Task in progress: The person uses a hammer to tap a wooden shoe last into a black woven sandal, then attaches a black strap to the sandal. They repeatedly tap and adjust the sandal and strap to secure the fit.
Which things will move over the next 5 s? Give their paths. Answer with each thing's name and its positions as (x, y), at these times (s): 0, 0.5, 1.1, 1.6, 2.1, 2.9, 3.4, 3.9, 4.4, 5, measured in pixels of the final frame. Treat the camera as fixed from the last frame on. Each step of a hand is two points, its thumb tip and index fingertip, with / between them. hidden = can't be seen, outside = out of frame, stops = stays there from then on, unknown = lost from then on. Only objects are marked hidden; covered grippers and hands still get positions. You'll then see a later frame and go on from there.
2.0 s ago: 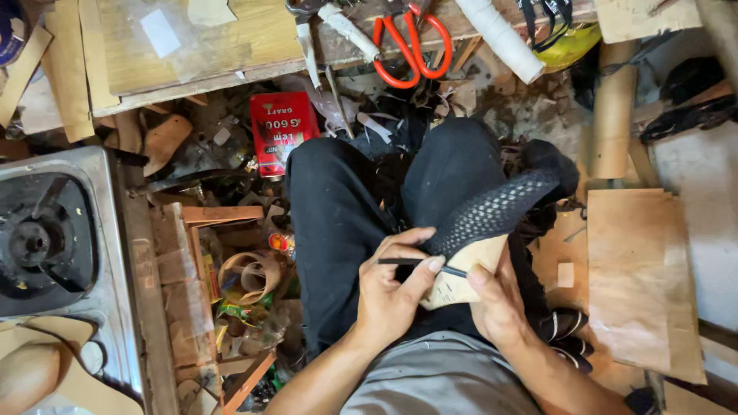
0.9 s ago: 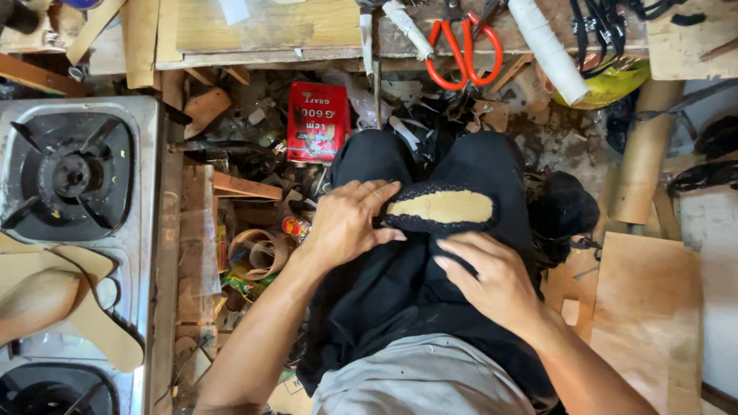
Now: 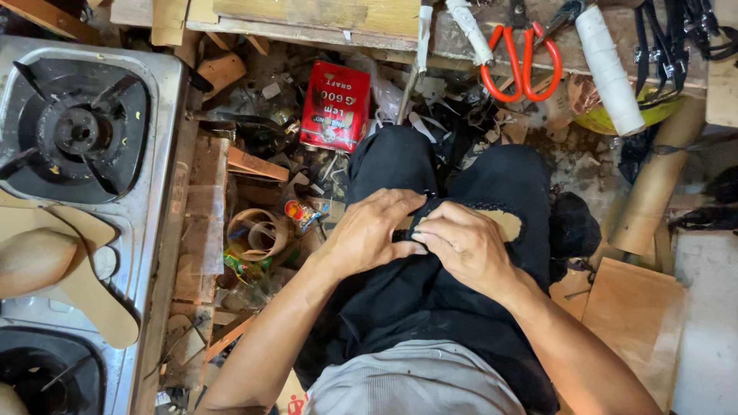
black woven sandal on wooden last: (464, 219) (463, 221) (447, 200) (466, 194) (472, 195) (459, 195) (452, 203) stops
hammer with white wrapped handle: (604, 63) (604, 63) (604, 63) (610, 52) (472, 230) (472, 238) (513, 242) (513, 245) (517, 244) (517, 236)
left hand: (419, 252)/(420, 199) (419, 248)/(420, 203) (423, 223)/(421, 181) (434, 212)/(428, 172) (436, 216)/(433, 175) (423, 222)/(417, 168) (397, 172)/(391, 163) (338, 9)/(329, 3) outside outside
right hand: (422, 236)/(422, 229) (418, 236)/(421, 229) (445, 187)/(463, 170) (589, 80)/(619, 44) (470, 260)/(470, 237) (462, 251)/(467, 233) (500, 254)/(508, 230) (501, 255)/(507, 233) (502, 253)/(513, 229) (496, 235)/(513, 211)

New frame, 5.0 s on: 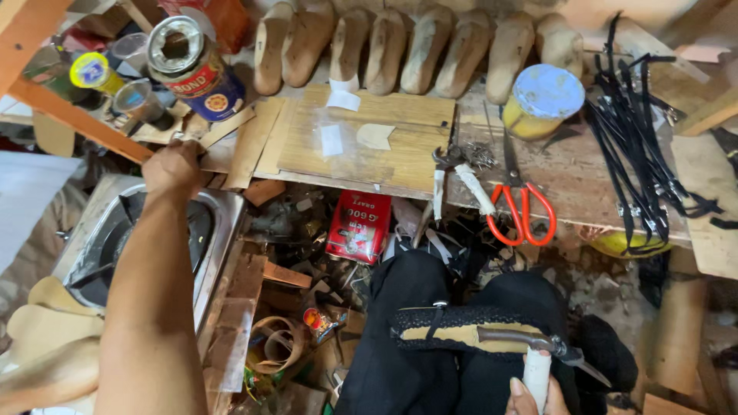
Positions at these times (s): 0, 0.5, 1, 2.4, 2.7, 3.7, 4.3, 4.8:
hammer with white wrapped handle: (536, 371) (534, 379) (561, 369) (562, 341) outside (561, 390) (562, 386) (572, 217)
narrow tan cardboard strip: (221, 129) (338, 236) (475, 361) (472, 327) (474, 325) (471, 332) stops
left hand: (201, 158)/(204, 143) (258, 193)/(252, 188) (423, 370)/(429, 351) (429, 320)/(421, 300) (432, 317)/(426, 299) (429, 327)/(427, 302) (427, 329)/(430, 300) (434, 342)/(431, 301)
right hand: (514, 371)/(529, 344) (511, 390)/(518, 376) (525, 380)/(543, 351) (537, 348)/(550, 335) outside/(531, 410) (542, 403)/(571, 376) (540, 400)/(567, 365) (564, 234)/(576, 200)

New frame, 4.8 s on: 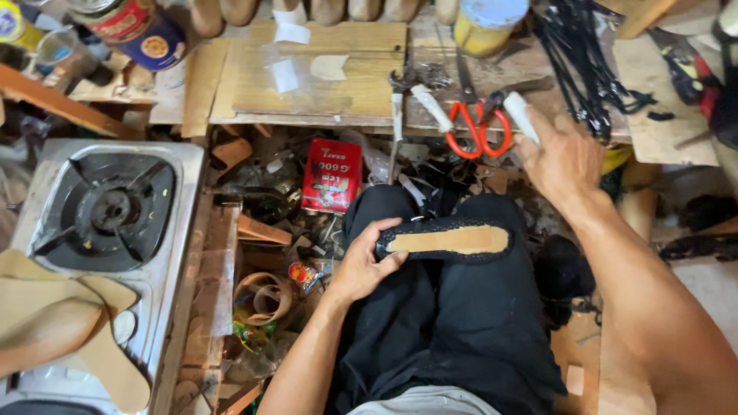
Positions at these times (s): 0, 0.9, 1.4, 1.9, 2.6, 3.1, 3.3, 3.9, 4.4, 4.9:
black woven sandal on wooden last: (444, 240) (426, 232) (444, 219) (465, 208) (444, 212) (444, 245) (453, 250) (435, 251) (433, 256) (431, 258)
hammer with white wrapped handle: (522, 118) (532, 133) stops
narrow tan cardboard strip: (441, 241) (440, 223) (415, 189) (412, 174) (389, 183) (415, 216) (418, 229) (415, 245) stops
left hand: (408, 255)/(402, 220) (411, 254)/(398, 215) (415, 235)/(417, 201) (406, 222)/(417, 193) (388, 229)/(397, 202) (411, 261)/(412, 223) (410, 274)/(418, 234) (406, 283)/(408, 246) (424, 282)/(413, 249) (422, 284)/(410, 256)
right hand: (516, 135)/(524, 100) (443, 228)/(445, 199) (449, 255)/(444, 241) (441, 248)/(438, 223) (455, 265)/(444, 244) (463, 329)/(448, 296) (448, 300)/(435, 284) (429, 280)/(418, 272) (427, 274)/(423, 264) (424, 276)/(420, 264)

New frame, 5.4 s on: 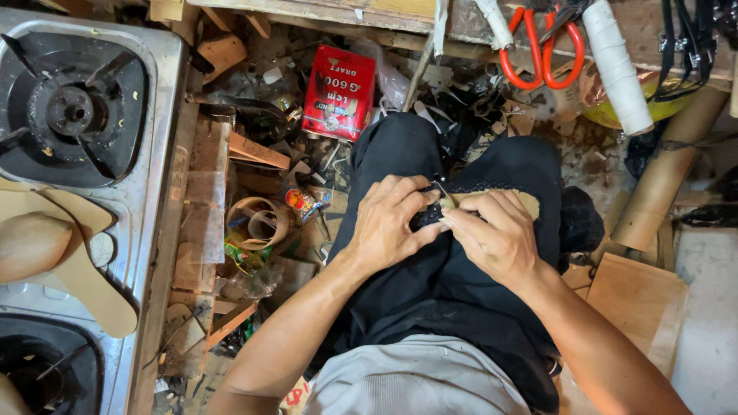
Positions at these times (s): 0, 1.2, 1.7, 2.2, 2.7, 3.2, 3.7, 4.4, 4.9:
black woven sandal on wooden last: (461, 205) (451, 207) (446, 215) (448, 202) (472, 176) (473, 177) (471, 178) (477, 181) (480, 184)
hammer with white wrapped handle: (613, 62) (613, 62) (613, 62) (613, 62) (611, 38) (487, 216) (479, 221) (473, 219) (491, 232)
narrow tan cardboard strip: (445, 195) (441, 202) (432, 210) (448, 203) (472, 174) (474, 174) (475, 175) (477, 180) (480, 183)
left hand: (444, 230)/(434, 196) (444, 233)/(427, 206) (437, 235)/(425, 176) (417, 191)/(415, 171) (423, 160)/(420, 142) (423, 165)/(420, 148) (420, 168)/(420, 150) (397, 158)/(422, 149) (406, 165)/(420, 153)
right hand: (448, 224)/(446, 211) (459, 205)/(458, 194) (442, 215)/(453, 206) (463, 181)/(472, 172) (601, 45)/outside (496, 245)/(498, 228) (474, 235)/(474, 216) (470, 241)/(470, 231) (484, 251)/(481, 238)

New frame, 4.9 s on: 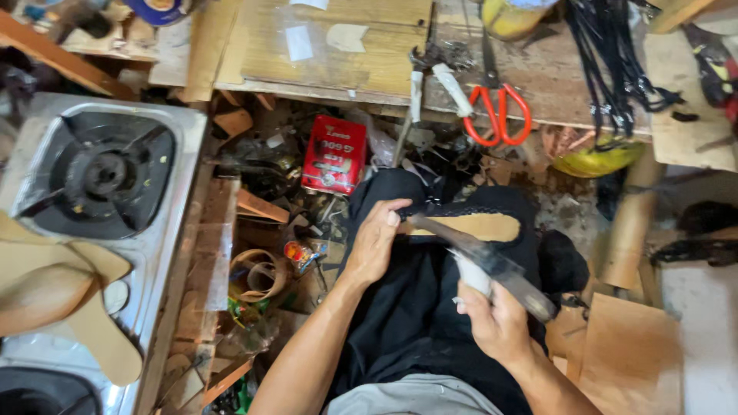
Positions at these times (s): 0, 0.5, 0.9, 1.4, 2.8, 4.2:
black woven sandal on wooden last: (459, 227) (457, 222) (444, 203) (457, 222) (402, 280) (550, 123)
hammer with white wrapped handle: (475, 271) (532, 179) (561, 100) (568, 122) stops
narrow tan cardboard strip: (459, 226) (457, 221) (441, 196) hidden hidden hidden
left hand: (393, 213)/(406, 203) (411, 213)/(406, 196) (387, 194)/(392, 186) (409, 227)/(439, 219) (341, 215)/(402, 207) (407, 181)/(410, 163)
right hand: (468, 286)/(465, 276) (520, 200)/(536, 184) (555, 116)/(577, 80) (455, 286)/(489, 234) (416, 348)/(425, 336) (529, 211)/(592, 172)

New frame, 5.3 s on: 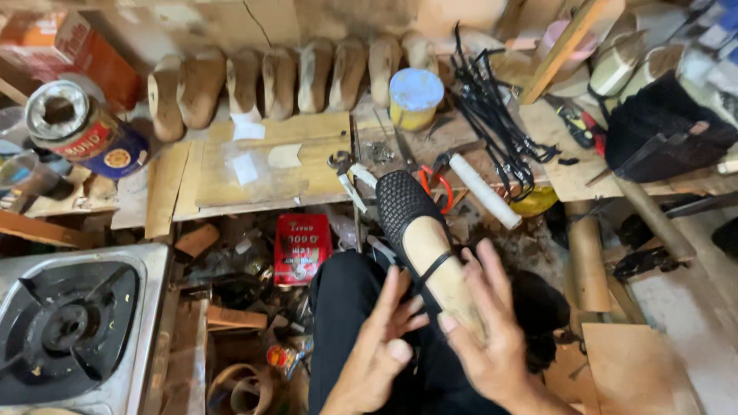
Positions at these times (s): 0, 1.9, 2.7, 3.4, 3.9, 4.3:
bare wooden shoe last: hidden outside (406, 301) stops
black mesh sandal upper: hidden hidden hidden (670, 111) (679, 99) hidden
left hand: (405, 339)/(389, 269) (364, 271)/(365, 258) (359, 297)/(356, 296) (356, 299)/(342, 282) stops
right hand: (449, 315)/(464, 269) outside (461, 314)/(458, 288) (646, 92)/(657, 92) (695, 85)/(690, 64) unknown

